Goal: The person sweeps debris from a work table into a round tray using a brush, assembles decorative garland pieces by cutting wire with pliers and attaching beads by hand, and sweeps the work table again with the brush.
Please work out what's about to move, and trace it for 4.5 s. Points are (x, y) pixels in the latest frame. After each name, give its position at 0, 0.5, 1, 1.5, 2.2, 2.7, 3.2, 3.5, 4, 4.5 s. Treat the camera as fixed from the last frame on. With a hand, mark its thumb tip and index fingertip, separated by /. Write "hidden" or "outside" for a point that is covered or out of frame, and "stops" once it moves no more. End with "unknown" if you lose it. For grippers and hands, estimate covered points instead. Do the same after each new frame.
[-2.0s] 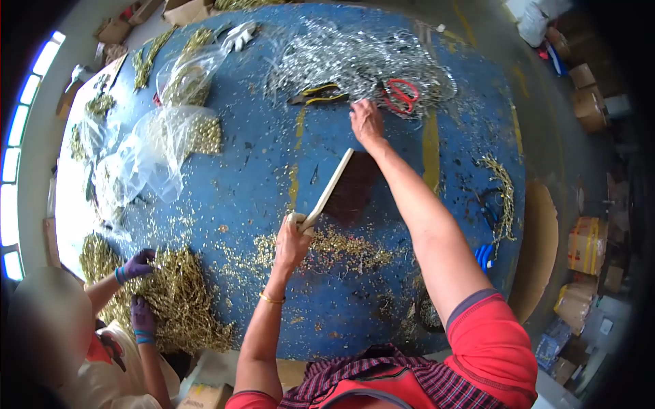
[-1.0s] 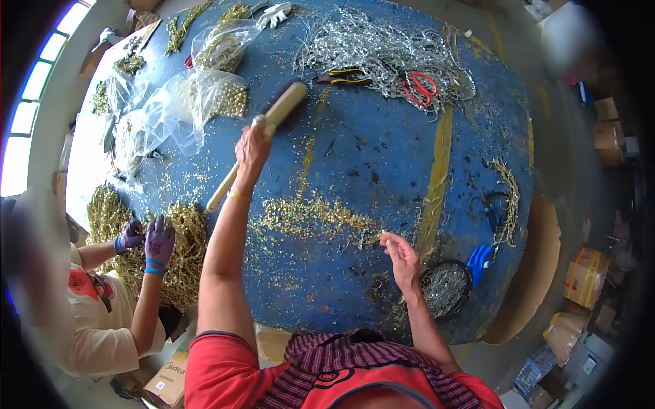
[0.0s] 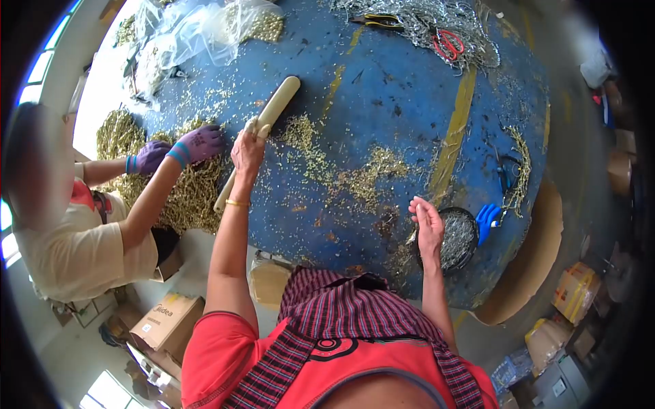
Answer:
wooden hand brush with maroon bristles: (269, 116) (274, 140) (276, 164) stops
small gold bead: hidden hidden hidden hidden (343, 199) (321, 224) (339, 227) (346, 230) (366, 223) (342, 203)
left hand: (269, 127)/(259, 120) (267, 164)/(265, 159) (263, 182)/(265, 186) (305, 217)/(301, 206) (313, 250)/(311, 242) (308, 228)/(308, 214) (338, 234)/(334, 221) (344, 239)/(341, 226) (348, 237)/(343, 218) (342, 208)/(339, 195)
right hand: (421, 206)/(417, 199) (325, 160)/(325, 150) (312, 158)/(315, 154) (323, 194)/(315, 190) (349, 203)/(344, 193) (327, 227)/(322, 225) (346, 227)/(342, 225) (355, 230)/(349, 228) (376, 226)/(368, 214) (345, 206)/(344, 200)

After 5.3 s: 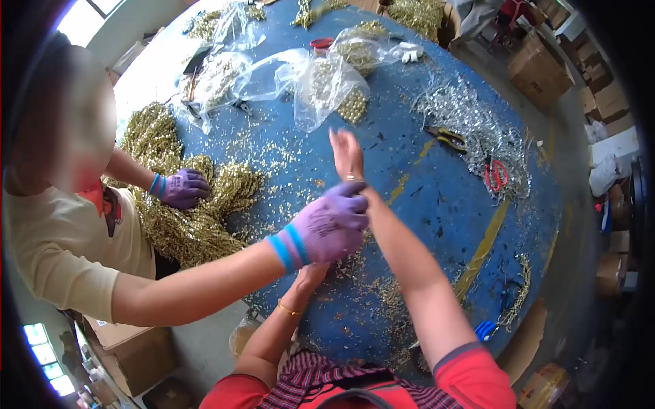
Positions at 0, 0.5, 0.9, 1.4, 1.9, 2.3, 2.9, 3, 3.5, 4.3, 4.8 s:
bunch of gold garland sprigs: hidden (342, 244) (342, 244) (342, 244) (330, 253) (327, 256) (358, 289) (365, 306) (363, 290) (417, 345) (421, 351)
clear plastic bag of gold beads: (332, 92) (336, 95) (347, 105) (352, 121) stops
left hand: (339, 241)/(342, 233) (329, 220)/(330, 217) (336, 102)/(336, 100) (253, 74)/(254, 69) (274, 261)/(278, 263) (299, 258)/(300, 249) (367, 317)/(372, 307) (375, 340)/(387, 334) (352, 272)/(357, 272) (429, 337)/(418, 346) (440, 333)/(443, 317)
right hand: (331, 135)/(336, 136) (355, 118)/(351, 123) (362, 128)/(360, 134) (381, 166)/(377, 165) (317, 276)/(310, 256) (322, 284)/(327, 267) (380, 307)/(376, 300) (386, 305)/(366, 313) (364, 326)/(362, 319) (451, 327)/(447, 316) (449, 332)/(449, 328)

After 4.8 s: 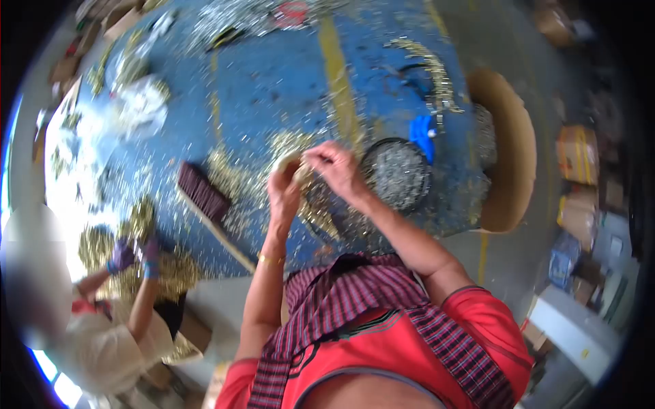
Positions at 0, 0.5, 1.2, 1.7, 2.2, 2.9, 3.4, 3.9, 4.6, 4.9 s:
black cutting pliers with yellow collars: (414, 75) (414, 75) (416, 72) (419, 66) (339, 123) (338, 131) (304, 171) (304, 171) (300, 174) (326, 160)
bunch of gold garland sprigs: (312, 199) (328, 190) (338, 181) (336, 176) (332, 189) (302, 218) (285, 198) (293, 199) (291, 203) (292, 204)
loose gold garland strands: (434, 74) (434, 74) (434, 74) (416, 54) (409, 61) stops
left hand: (306, 168)/(298, 153) (311, 155)/(315, 146) (310, 160)/(314, 157) (312, 136)/(318, 133) (322, 149)/(322, 144) (292, 180)/(293, 168) (260, 178)/(263, 162) (272, 179)/(269, 166) (271, 177)/(265, 165) (278, 178)/(272, 170)
right hand: (309, 161)/(308, 157) (356, 141)/(351, 137) (431, 75)/(437, 74) (431, 70)/(430, 74) (360, 126)/(352, 127) (338, 124)/(325, 121) (312, 185)/(314, 148) (313, 186)/(318, 149) (308, 190)/(312, 155) (305, 189)/(314, 164)

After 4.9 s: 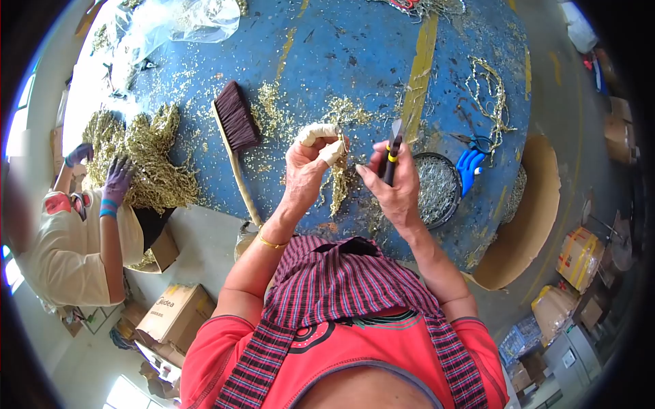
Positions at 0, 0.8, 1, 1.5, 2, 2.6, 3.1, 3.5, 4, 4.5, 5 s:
black cutting pliers with yellow collars: (393, 151) (389, 150) (401, 138) (381, 150) (375, 153) (373, 155) (372, 154) (371, 155) (372, 153) (366, 142) (365, 130)
bunch of gold garland sprigs: (339, 176) (348, 180) (350, 183) (347, 174) (347, 175) (347, 176) (345, 178) (345, 178) (343, 177) (340, 175) (335, 170)
left hand: (338, 144)/(336, 134) (351, 145)/(356, 139) (352, 148)/(354, 139) (342, 144)/(346, 131) (343, 146)/(343, 131) (340, 146)/(340, 131) (337, 147)/(335, 129) (338, 148)/(336, 131) (336, 148)/(335, 133) (333, 141)/(331, 127) (305, 137)/(318, 121)
right hand: (360, 168)/(380, 149) (369, 148)/(380, 137) (373, 140)/(384, 131) (375, 165)/(395, 142) (374, 169)/(392, 145) (373, 173)/(388, 152) (373, 171)/(388, 150) (374, 173)/(389, 147) (384, 171)/(389, 150) (376, 150)/(382, 143) (355, 143)/(364, 132)

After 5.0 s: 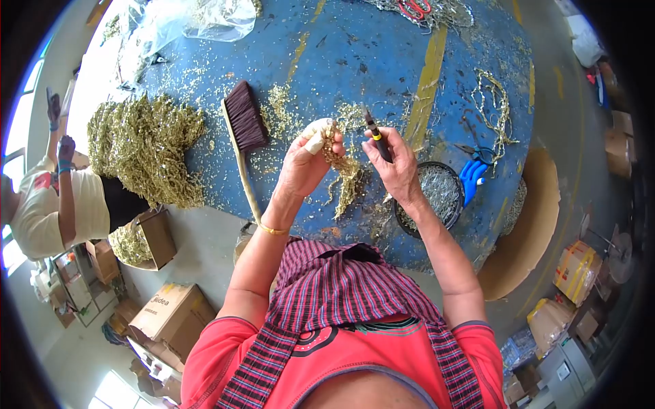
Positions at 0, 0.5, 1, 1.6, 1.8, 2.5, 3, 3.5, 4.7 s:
black cutting pliers with yellow collars: (377, 135) (382, 147) (376, 141) (396, 167) (396, 167) (393, 166) (393, 164) (392, 166) (395, 147)
bunch of gold garland sprigs: (346, 172) (348, 182) (352, 186) (352, 183) (353, 183) (353, 180) (352, 180) (351, 182) (355, 188)
left hand: (319, 138)/(332, 123) (331, 149)/(338, 139) (350, 157)/(357, 149) (353, 158)/(357, 147) (353, 159)/(357, 148) (355, 156)/(358, 144) (355, 154)/(357, 142) (353, 157)/(353, 147) (375, 159)/(376, 150)
right hand: (366, 147)/(375, 137) (374, 160)/(386, 142) (362, 160)/(371, 142) (392, 184)/(413, 153) (394, 185)/(415, 151) (390, 184)/(407, 153) (392, 183)/(409, 151) (395, 182)/(406, 154) (379, 153)/(392, 134)

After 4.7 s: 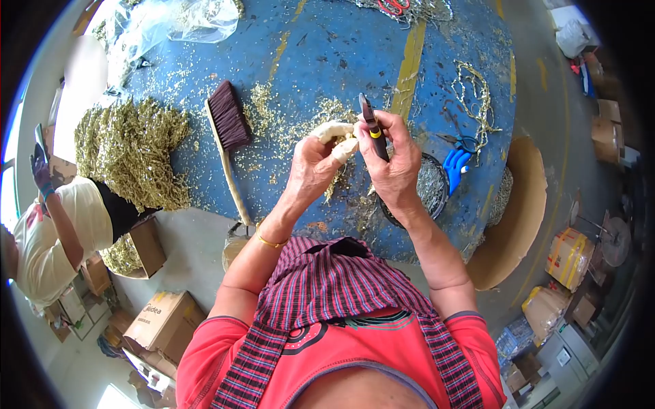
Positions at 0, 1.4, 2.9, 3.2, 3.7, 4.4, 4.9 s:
wooden hand brush with maroon bristles: (227, 131) (227, 131) (227, 131) (228, 130) (211, 129) (385, 67) (379, 128)
black cutting pliers with yellow collars: (374, 130) (367, 139) (363, 111) (370, 64) (369, 37) (383, 45) (383, 45)
round black tray of wire scraps: (421, 188) (421, 188) (421, 188) (421, 188) (421, 188) (413, 190) (422, 222)
bunch of gold garland sprigs: (337, 174) (119, 209) (154, 139) hidden hidden hidden hidden
left hand: (354, 144)/(355, 135) (68, 200)/(75, 190) (142, 114)/(144, 109) (232, 154)/(225, 157) (215, 156)/(219, 159) (377, 80)/(374, 64) (377, 122)/(387, 114)
right hand: (358, 137)/(370, 118) (358, 141)/(354, 134) (349, 113)/(360, 108) (362, 71)/(377, 61) (361, 40)/(381, 31) (432, 215)/(432, 220) (449, 244)/(442, 241)

